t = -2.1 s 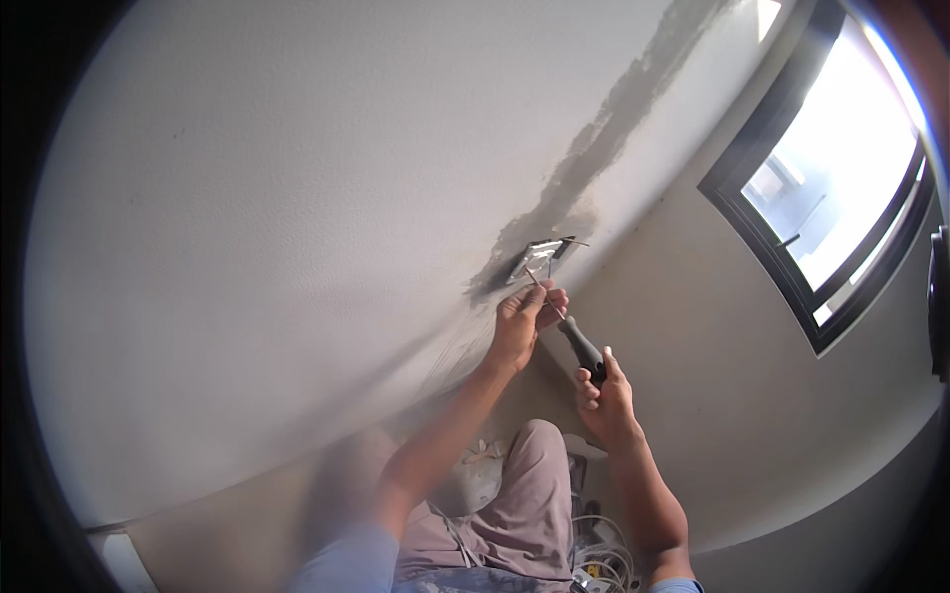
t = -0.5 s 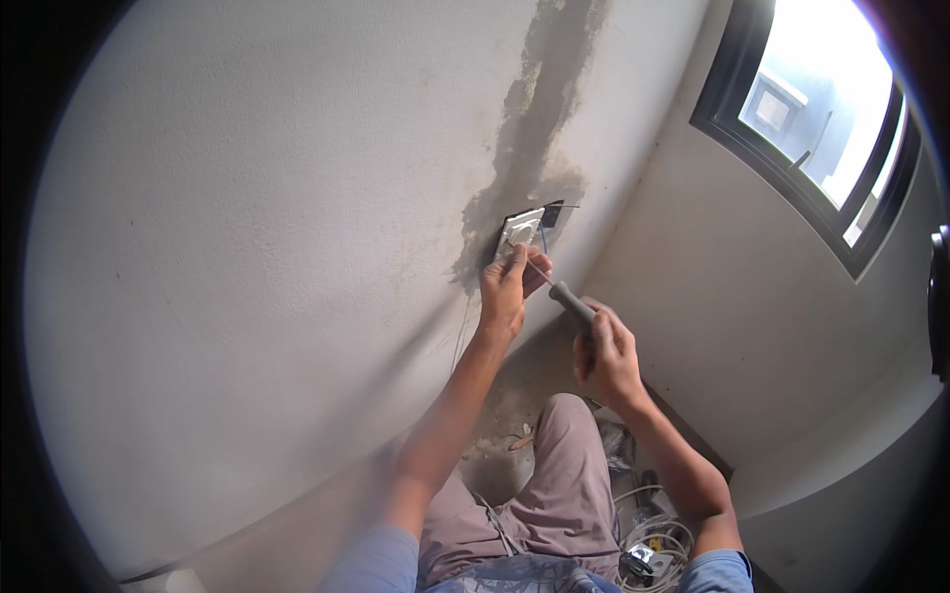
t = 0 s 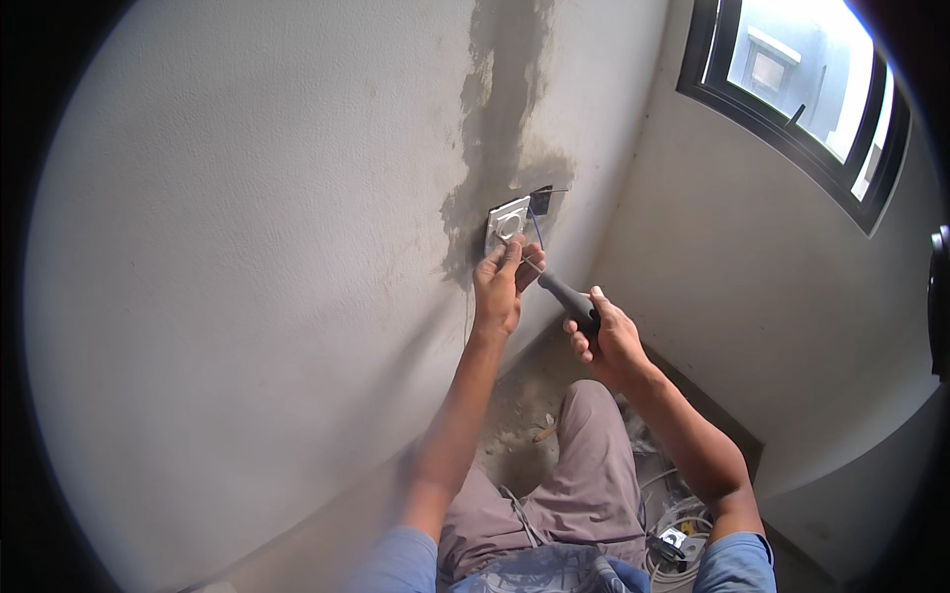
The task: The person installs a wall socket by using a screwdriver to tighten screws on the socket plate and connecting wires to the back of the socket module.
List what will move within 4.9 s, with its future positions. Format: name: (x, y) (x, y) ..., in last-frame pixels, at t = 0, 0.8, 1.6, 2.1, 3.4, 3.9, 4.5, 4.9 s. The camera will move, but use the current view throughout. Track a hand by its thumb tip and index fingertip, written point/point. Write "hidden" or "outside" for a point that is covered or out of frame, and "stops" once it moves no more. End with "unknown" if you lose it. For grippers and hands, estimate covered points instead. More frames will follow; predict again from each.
screwdriver with grey and black handle: (554, 285) (539, 287) (567, 286) (562, 278) (563, 276) (564, 274) stops
left hand: (508, 243)/(518, 237) (496, 243)/(511, 240) (529, 246)/(531, 241) (524, 242)/(528, 236) (517, 243)/(527, 234) (517, 240)/(525, 238) (534, 247)/(544, 244) (540, 241)/(549, 243)
right hand: (586, 291)/(569, 279) (576, 295)/(551, 286) (583, 318)/(589, 283) (581, 311)/(583, 277) (593, 316)/(584, 274) (593, 306)/(589, 273) (593, 301)/(597, 266) (611, 281)/(590, 279)

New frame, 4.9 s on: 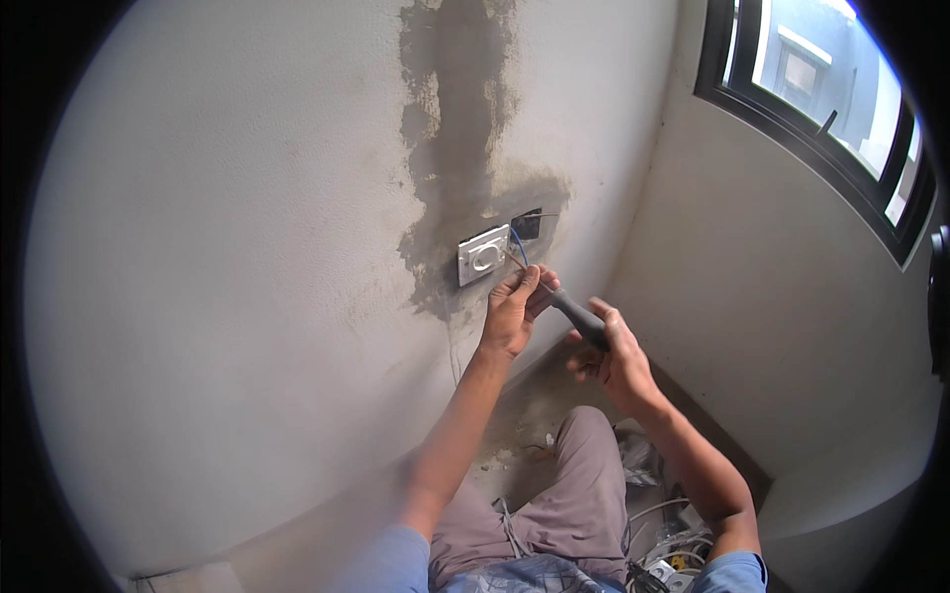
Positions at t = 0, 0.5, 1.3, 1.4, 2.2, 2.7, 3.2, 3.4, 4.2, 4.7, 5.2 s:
left hand: (532, 268)/(543, 269) (531, 266)/(542, 264) (529, 262)/(540, 262) (529, 261)/(541, 260) (531, 257)/(544, 260) (525, 258)/(538, 257) (486, 288)/(487, 239) (452, 288)/(463, 240) (448, 287)/(468, 230) (445, 284)/(469, 229) (453, 283)/(479, 228)
right hand: (604, 315)/(585, 309) (596, 326)/(600, 287) (588, 336)/(587, 290) (594, 337)/(584, 295) (593, 324)/(599, 285) (597, 313)/(601, 284) (576, 325)/(591, 281) (565, 328)/(570, 294) (575, 315)/(588, 285) (561, 323)/(584, 282) (567, 321)/(585, 284)

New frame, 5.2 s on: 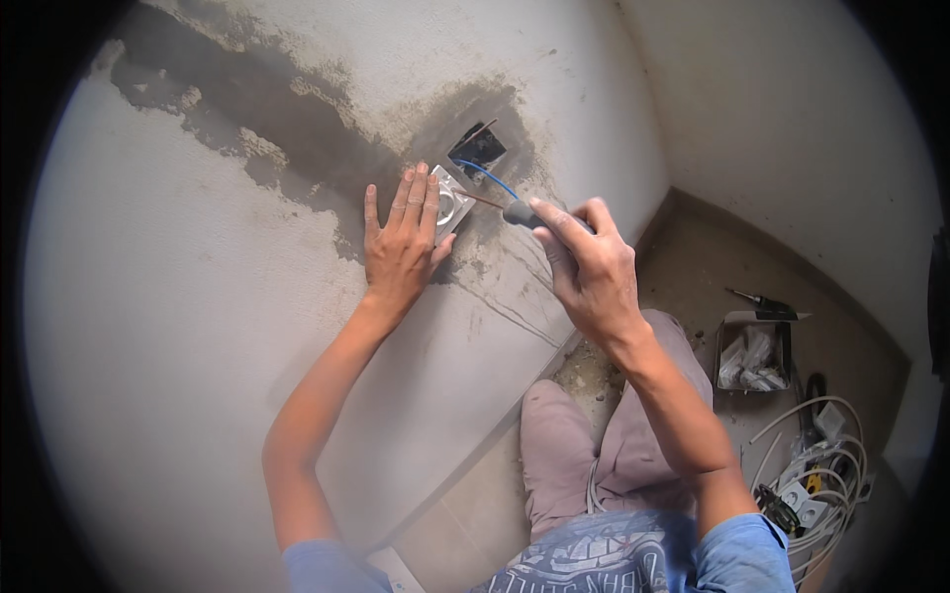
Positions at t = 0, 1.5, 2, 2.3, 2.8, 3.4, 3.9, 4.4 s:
screwdriver with grey and black handle: (520, 213) (572, 246) (511, 183) (488, 187) (493, 180) (490, 192) (497, 187) (497, 176)
left hand: (449, 240)/(435, 180) (412, 289)/(411, 283) (415, 260)/(400, 247) (431, 243)/(419, 233) (431, 253)/(422, 259) (426, 241)/(424, 248) (426, 227)/(424, 240) (424, 222)/(421, 235)
right hand: (543, 242)/(537, 190) (592, 255)/(606, 205) (484, 192)/(476, 177) (466, 203)/(448, 183) (459, 197)/(469, 186) (459, 208)/(470, 185) (457, 201)/(479, 188) (453, 196)/(485, 179)

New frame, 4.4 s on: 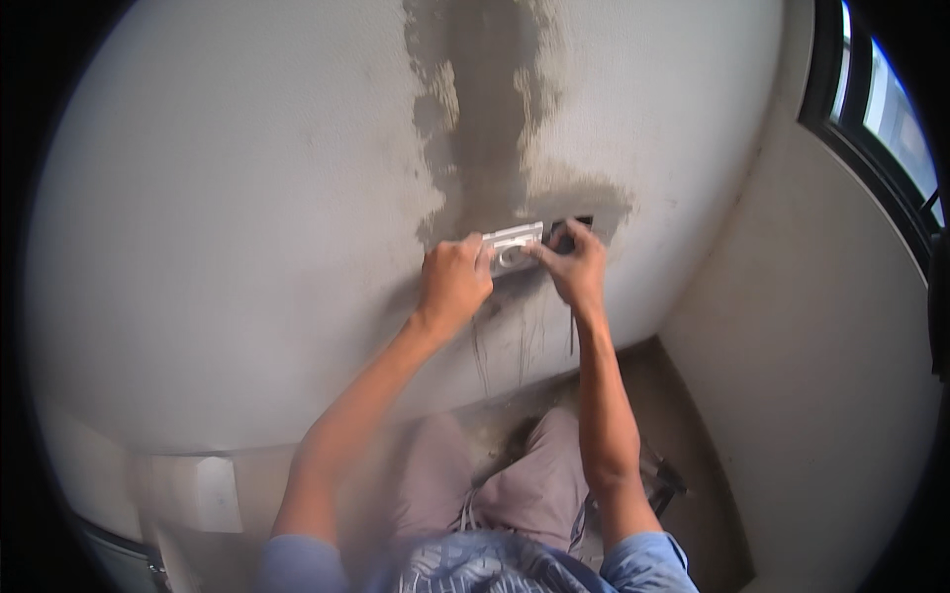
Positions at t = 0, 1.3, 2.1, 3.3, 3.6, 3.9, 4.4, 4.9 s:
screwdriver with grey and black handle: (566, 252) (560, 328) (540, 319) (537, 312) stops
left hand: (488, 242)/(476, 249) (490, 238)/(529, 230) unknown
right hand: (523, 239)/(554, 246) (575, 345)/(599, 341) (548, 348)/(575, 347) (554, 344)/(571, 321) (553, 346)/(558, 320) (552, 346)/(559, 318) (556, 356)/(556, 319) (556, 343)/(560, 312)

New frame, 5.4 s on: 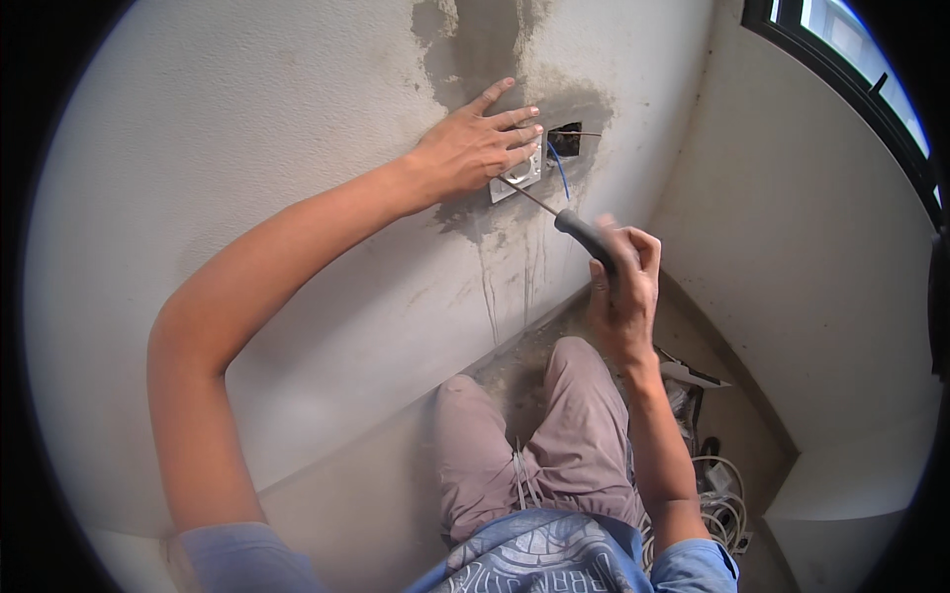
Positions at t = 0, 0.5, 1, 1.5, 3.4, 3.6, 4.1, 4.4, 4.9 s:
screwdriver with grey and black handle: (570, 224) (569, 222) (567, 225) (567, 225) (599, 220) (595, 217) (595, 216) (595, 220) (613, 204)
right hand: (602, 251)/(608, 213) (599, 244)/(608, 205) (598, 255)/(606, 214) (592, 257)/(596, 220) (612, 250)/(612, 220) (609, 246)/(609, 220) (610, 247)/(609, 222) (609, 252)/(609, 226) (633, 229)/(639, 201)

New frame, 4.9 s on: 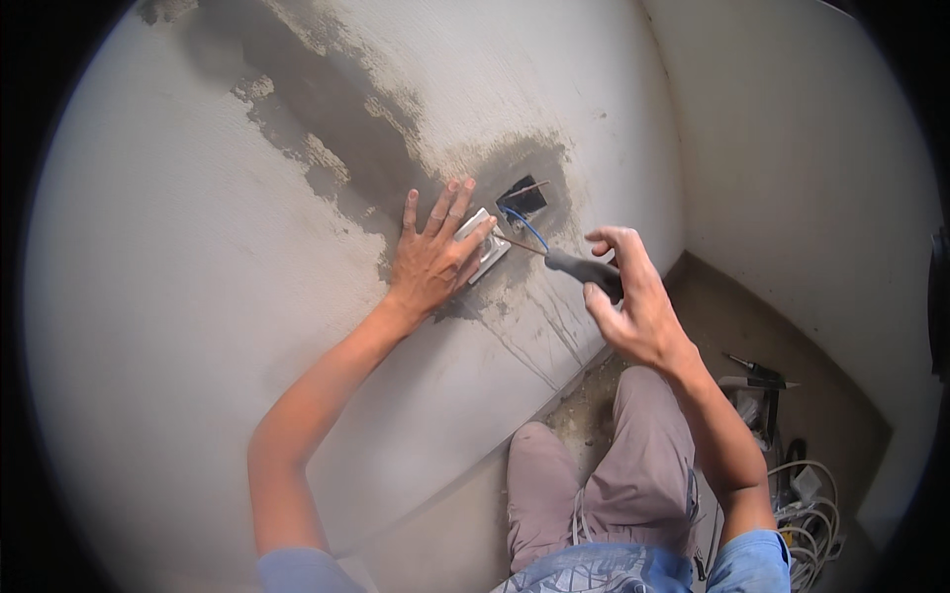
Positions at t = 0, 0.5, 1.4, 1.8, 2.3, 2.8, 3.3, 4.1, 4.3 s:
right hand: (589, 279)/(588, 247) (586, 286)/(585, 248) (587, 287)/(590, 243) (590, 282)/(596, 243) (584, 292)/(586, 250) (584, 295)/(585, 249) (570, 296)/(572, 255) (561, 296)/(563, 251) (572, 293)/(568, 250)

